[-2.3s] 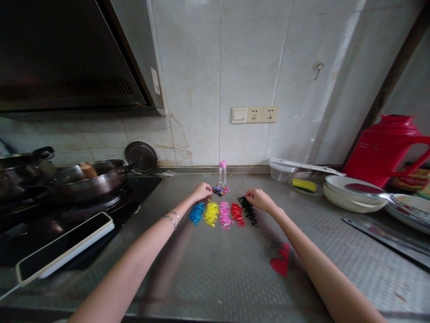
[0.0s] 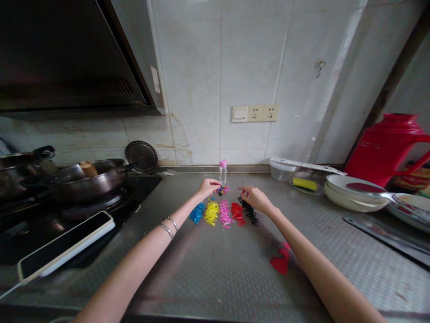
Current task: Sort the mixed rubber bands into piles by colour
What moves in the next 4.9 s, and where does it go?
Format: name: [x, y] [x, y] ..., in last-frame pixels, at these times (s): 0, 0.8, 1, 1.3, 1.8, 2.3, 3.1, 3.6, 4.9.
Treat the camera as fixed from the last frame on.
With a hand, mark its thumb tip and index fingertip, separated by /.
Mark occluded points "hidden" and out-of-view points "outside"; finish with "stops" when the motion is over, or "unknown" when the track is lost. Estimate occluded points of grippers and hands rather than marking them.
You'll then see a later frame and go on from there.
black rubber band: [221, 187] [239, 192] [244, 195] hidden hidden hidden hidden hidden hidden
black rubber band: [206, 194] [206, 194] [206, 194] [206, 194] [206, 194] [206, 194] [224, 192] [257, 214] hidden
left hand: [220, 187]/[222, 185] [237, 194]/[239, 192] [242, 196]/[245, 194] [237, 192]/[239, 190] [204, 194]/[205, 193] [204, 194]/[205, 195] [223, 193]/[224, 195] [257, 216]/[256, 211] [210, 199]/[213, 199]
right hand: [243, 195]/[238, 190] [248, 192]/[245, 192] [253, 191]/[249, 191] [254, 194]/[249, 193] [257, 196]/[249, 194] [253, 196]/[247, 195] [254, 195]/[249, 194] [256, 195]/[251, 194] [219, 195]/[214, 195]

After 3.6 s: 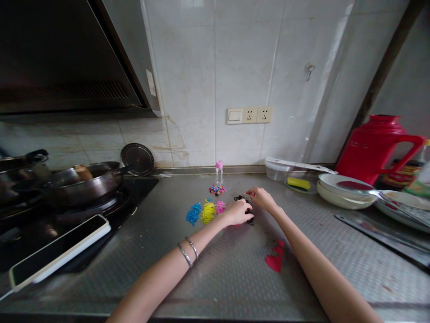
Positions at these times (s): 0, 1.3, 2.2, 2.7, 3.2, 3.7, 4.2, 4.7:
blue rubber band: [209, 199] [210, 198] [194, 197] hidden hidden hidden hidden hidden
black rubber band: hidden hidden hidden hidden [218, 193] [218, 194] [232, 199] [236, 198]
left hand: [253, 216]/[252, 211] [207, 200]/[210, 200] [194, 194]/[196, 195] stops
right hand: [252, 195]/[247, 194] [216, 196]/[211, 196] [207, 197]/[200, 194] [206, 194]/[202, 193] [223, 194]/[221, 195] [221, 193]/[221, 194] [233, 200]/[232, 201] [237, 197]/[239, 199]

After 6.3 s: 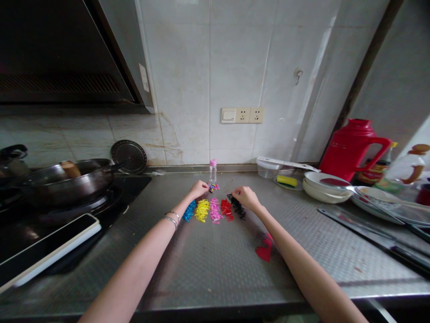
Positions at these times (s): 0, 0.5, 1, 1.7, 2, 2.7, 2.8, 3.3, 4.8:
black rubber band: [210, 188] [226, 191] hidden hidden hidden hidden hidden hidden hidden
left hand: [209, 189]/[209, 190] [225, 191]/[227, 191] [215, 189]/[217, 188] [186, 192]/[190, 190] stops
right hand: [233, 193]/[235, 197] [240, 186]/[240, 190] [241, 187]/[241, 190] [230, 200]/[230, 200] [230, 201]/[230, 201] [234, 196]/[234, 197] [233, 195]/[233, 196] [225, 192]/[222, 193] [235, 190]/[231, 184]

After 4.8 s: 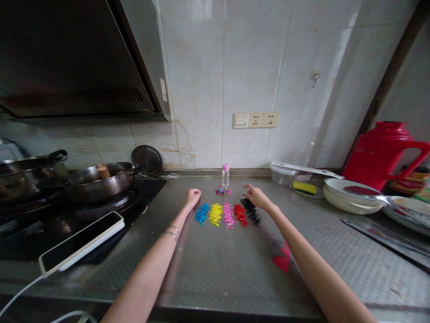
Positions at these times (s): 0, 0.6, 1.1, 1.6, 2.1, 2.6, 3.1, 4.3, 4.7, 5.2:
left hand: [200, 194]/[202, 193] [200, 194]/[202, 194] [200, 194]/[203, 193] [200, 194]/[203, 194] [200, 195]/[203, 194] [200, 195]/[202, 194] [211, 193]/[212, 193] [219, 193]/[220, 194] [219, 192]/[220, 193] [219, 189]/[219, 191]
right hand: [248, 194]/[244, 188] [256, 197]/[250, 192] [249, 196]/[244, 194] [235, 193]/[234, 192] [233, 191]/[233, 193] [234, 194]/[233, 195] [235, 200]/[232, 200] [242, 199]/[238, 198] stops

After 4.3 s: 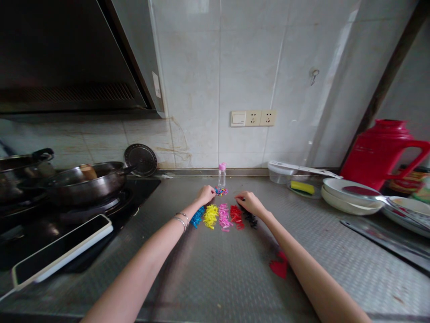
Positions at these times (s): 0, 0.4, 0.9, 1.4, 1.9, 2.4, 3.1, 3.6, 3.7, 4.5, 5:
red rubber band: [216, 192] [216, 192] [214, 191] [233, 203] hidden hidden hidden hidden hidden hidden hidden
left hand: [215, 194]/[216, 195] [215, 193]/[216, 194] [214, 190]/[215, 192] [231, 204]/[234, 205] [206, 189]/[206, 192] [197, 187]/[198, 193] [196, 188]/[197, 194] [196, 188]/[198, 194] [196, 188]/[198, 194] [198, 189]/[199, 195] [201, 189]/[202, 193]
right hand: [238, 200]/[235, 199] [239, 200]/[235, 199] [239, 200]/[235, 199] [242, 198]/[240, 197] [243, 198]/[240, 198] [240, 196]/[237, 195] [230, 192]/[229, 189] [228, 192]/[228, 192] [227, 192]/[228, 192] [228, 196]/[227, 196] [231, 199]/[228, 198]

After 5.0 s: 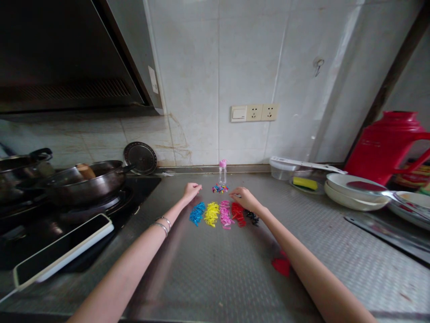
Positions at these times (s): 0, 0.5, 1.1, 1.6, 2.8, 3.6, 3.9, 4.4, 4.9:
blue rubber band: hidden [216, 188] [213, 186] [212, 183] [203, 190] hidden hidden hidden hidden
left hand: [202, 186]/[202, 190] [215, 190]/[216, 191] [214, 186]/[213, 187] [212, 183]/[211, 185] [202, 187]/[204, 190] [201, 190]/[204, 192] stops
right hand: [232, 196]/[229, 195] [236, 196]/[232, 196] [238, 195]/[234, 195] [239, 195]/[234, 195] [240, 194]/[236, 193] [229, 190]/[226, 186] [228, 190]/[226, 185] [230, 189]/[228, 184] [233, 199]/[226, 193]

